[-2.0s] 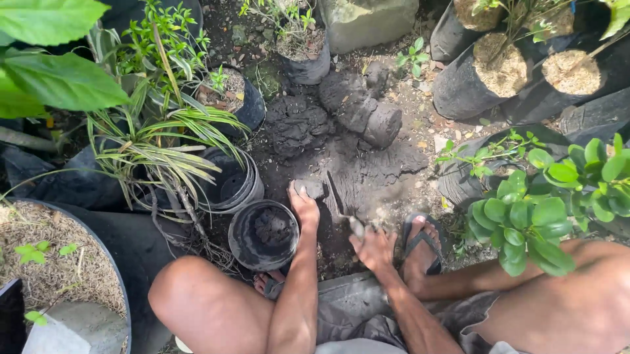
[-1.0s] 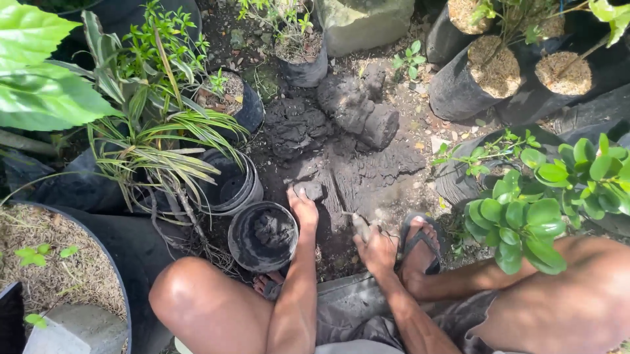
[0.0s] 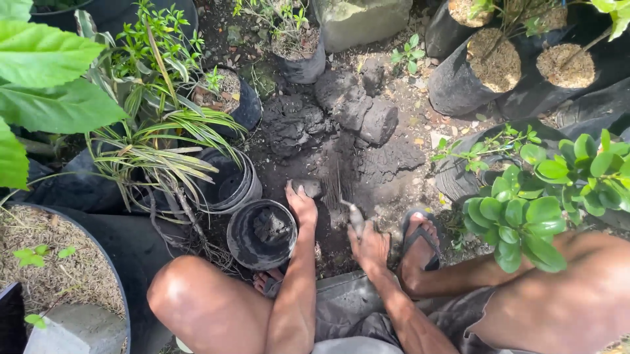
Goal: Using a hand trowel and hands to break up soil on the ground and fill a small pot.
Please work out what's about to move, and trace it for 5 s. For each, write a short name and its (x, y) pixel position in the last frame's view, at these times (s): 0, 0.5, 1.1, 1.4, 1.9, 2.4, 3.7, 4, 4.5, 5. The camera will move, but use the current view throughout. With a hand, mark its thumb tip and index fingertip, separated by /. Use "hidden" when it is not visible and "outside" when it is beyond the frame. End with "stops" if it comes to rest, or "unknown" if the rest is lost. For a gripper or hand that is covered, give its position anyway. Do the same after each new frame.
metal hand trowel: (344, 197) (363, 176) (320, 203) (332, 190) (318, 202) (314, 203) (318, 198) (362, 165) (327, 191) (318, 179)
right hand: (350, 229)/(366, 229) (353, 217)/(362, 217) (324, 231)/(332, 224) (323, 218)/(330, 218) (319, 223)/(333, 228) (315, 220)/(327, 228) (329, 224)/(332, 243) (365, 190)/(361, 212) (332, 218)/(348, 224) (327, 211)/(340, 214)

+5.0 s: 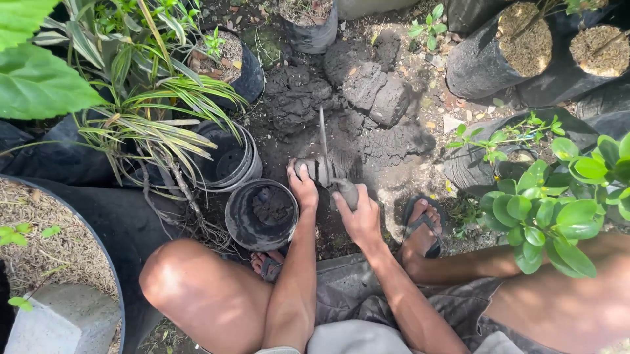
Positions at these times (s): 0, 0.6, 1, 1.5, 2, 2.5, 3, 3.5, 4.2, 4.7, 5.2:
metal hand trowel: (327, 162) (332, 184) (332, 175) (337, 183) (335, 169) (345, 189) (384, 155) (373, 189) (375, 211) (368, 199) (367, 191)
small dark soil clump: (306, 168) (307, 167) (305, 170) (306, 170) (305, 167) (303, 168) (297, 139) (290, 156) stops
left hand: (301, 167)/(294, 160) (302, 167)/(294, 159) (299, 167)/(292, 158) (297, 167)/(292, 158) (302, 165)/(293, 159) (317, 171)/(293, 159) (312, 141)/(283, 137) (343, 166)/(336, 153) (334, 168)/(332, 153) (348, 165)/(344, 152) (354, 161)/(337, 148)
right hand: (335, 198)/(348, 201) (338, 209)/(354, 214) (337, 208)/(351, 215) (334, 208)/(347, 214) (336, 209)/(351, 215) (350, 214)/(362, 224) (369, 195)/(376, 192) (387, 231)/(399, 215) (385, 235)/(397, 229) (377, 217)/(390, 222) (373, 216)/(384, 218)

